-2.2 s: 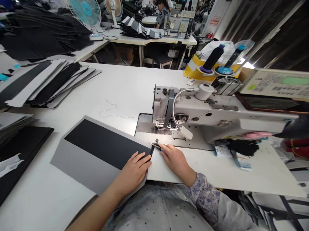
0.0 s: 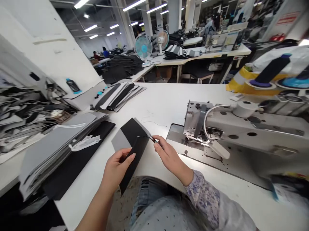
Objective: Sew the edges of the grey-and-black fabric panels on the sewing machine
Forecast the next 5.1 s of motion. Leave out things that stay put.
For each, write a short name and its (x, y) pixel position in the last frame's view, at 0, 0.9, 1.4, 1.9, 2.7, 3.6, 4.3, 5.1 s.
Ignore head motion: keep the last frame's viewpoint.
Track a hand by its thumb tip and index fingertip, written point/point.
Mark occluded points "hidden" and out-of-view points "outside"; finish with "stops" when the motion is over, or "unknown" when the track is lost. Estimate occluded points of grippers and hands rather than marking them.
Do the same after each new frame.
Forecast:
grey-and-black fabric panel: (133, 144) (131, 147) (132, 146) (133, 145) (133, 143) (134, 142) (154, 137) (159, 133)
blue thread snips: (156, 141) (150, 143) (149, 150) (158, 144) (185, 136) (157, 149) (221, 172) (237, 174)
left hand: (135, 154)/(133, 150) (136, 156)/(138, 150) (135, 155)/(137, 149) (138, 154)/(139, 148) (141, 154)/(141, 148) (145, 155)/(146, 149) (165, 161)/(175, 159) (169, 157)/(178, 156)
right hand: (153, 145)/(151, 139) (145, 146)/(145, 137) (147, 152)/(143, 144) (156, 138)/(152, 137) (173, 132)/(172, 137) (149, 148)/(150, 150) (218, 171)/(216, 163) (211, 163)/(208, 158)

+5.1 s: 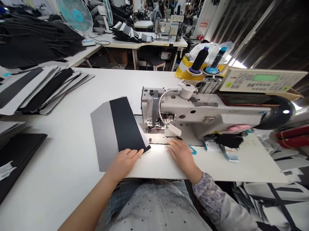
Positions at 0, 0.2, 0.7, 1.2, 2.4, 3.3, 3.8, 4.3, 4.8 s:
grey-and-black fabric panel: (117, 133) (121, 132) (122, 129) (130, 113) (133, 109) (132, 107) (131, 107) (107, 149) (112, 128)
left hand: (134, 156)/(143, 151) (134, 156)/(144, 152) (142, 151)/(143, 145) (142, 135)/(145, 130) (142, 129)/(145, 126) (142, 131)/(149, 131) (129, 126)/(128, 120) (137, 150)/(136, 148) (133, 129)/(135, 122)
right hand: (171, 146)/(168, 143) (153, 150)/(150, 149) (151, 152)/(150, 150) (151, 140)/(149, 136) (151, 137)/(149, 131) (165, 136)/(161, 135) (167, 132)/(165, 129) (149, 141)/(153, 144) (141, 145)/(146, 146)

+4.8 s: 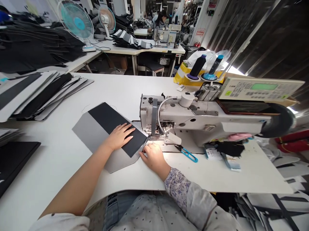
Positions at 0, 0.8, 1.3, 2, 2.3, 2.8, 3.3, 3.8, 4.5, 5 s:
grey-and-black fabric panel: (110, 135) (101, 161) (101, 158) (101, 156) (101, 157) (101, 157) (101, 157) (101, 158) (101, 164) (101, 164)
left hand: (131, 136)/(134, 129) (134, 148)/(133, 139) (144, 145)/(150, 140) (144, 144)/(148, 141) (144, 144)/(148, 140) (144, 143)/(148, 139) (144, 146)/(148, 139) (130, 158)/(141, 150) (142, 152)/(148, 143) (142, 154)/(148, 143)
right hand: (140, 153)/(145, 154) (150, 144)/(153, 148) (149, 144)/(150, 147) (149, 145)/(151, 150) (150, 145)/(151, 148) (150, 144)/(151, 147) (150, 143)/(152, 146) (150, 143)/(152, 146) (152, 145)/(151, 146) (152, 137)/(151, 136)

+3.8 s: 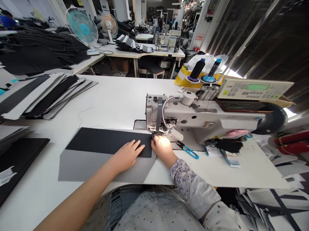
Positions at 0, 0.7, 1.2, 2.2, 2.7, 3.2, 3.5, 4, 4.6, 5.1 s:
grey-and-black fabric panel: (108, 153) (107, 160) (107, 159) (106, 160) (107, 159) (108, 158) (108, 155) (110, 150) (114, 152) (110, 150)
left hand: (135, 155)/(144, 147) (146, 148)/(151, 141) (145, 151)/(151, 141) (148, 149)/(151, 141) (149, 147)/(154, 140) (148, 148)/(155, 141) (148, 145)/(154, 139) (148, 142)/(155, 137) (149, 145)/(154, 141) (148, 145)/(154, 140)
right hand: (153, 141)/(155, 143) (155, 143)/(154, 143) (155, 135)/(154, 134) (156, 149)/(157, 152) (153, 153)/(154, 156) (156, 149)/(153, 148) (156, 146)/(153, 146) (156, 141)/(154, 138) (156, 149)/(153, 146) (156, 148)/(154, 144)

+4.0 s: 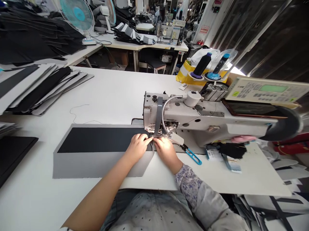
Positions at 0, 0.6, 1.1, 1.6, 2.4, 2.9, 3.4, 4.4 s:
grey-and-black fabric panel: (104, 151) (109, 153) (105, 151) (105, 145) (107, 139) (108, 133) (110, 129) (110, 133)
left hand: (145, 143)/(154, 138) (147, 147)/(152, 142) (145, 147)/(152, 141) (145, 143)/(152, 138) (144, 142)/(151, 139) (141, 136)/(148, 136) (142, 133)/(147, 136) (135, 139)/(135, 136)
right hand: (155, 142)/(152, 139) (154, 151)/(151, 147) (154, 150)/(152, 146) (153, 146)/(151, 143) (154, 143)/(151, 140) (155, 142)/(152, 137) (154, 142)/(150, 136) (153, 138)/(154, 137)

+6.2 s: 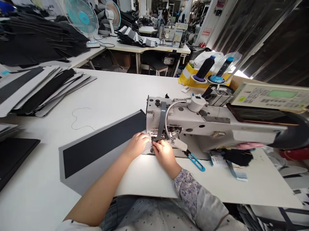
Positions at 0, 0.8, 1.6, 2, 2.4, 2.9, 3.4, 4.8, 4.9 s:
grey-and-black fabric panel: (105, 153) (106, 149) (121, 167) (117, 166) (121, 178) (126, 184) (115, 181) stops
left hand: (145, 141)/(151, 142) (145, 136)/(149, 139) (124, 133)/(117, 129) (123, 129)/(121, 125) (116, 144)/(113, 148) (113, 152)/(117, 146) (113, 140)/(124, 133) (101, 148)/(111, 148) (94, 147)/(102, 143)
right hand: (154, 146)/(153, 143) (155, 145)/(153, 144) (151, 149)/(150, 149) (130, 161)/(129, 150) (136, 154)/(134, 147) (138, 131)/(135, 142) (129, 145)/(130, 148) (136, 156)/(138, 156) (136, 156)/(138, 156)

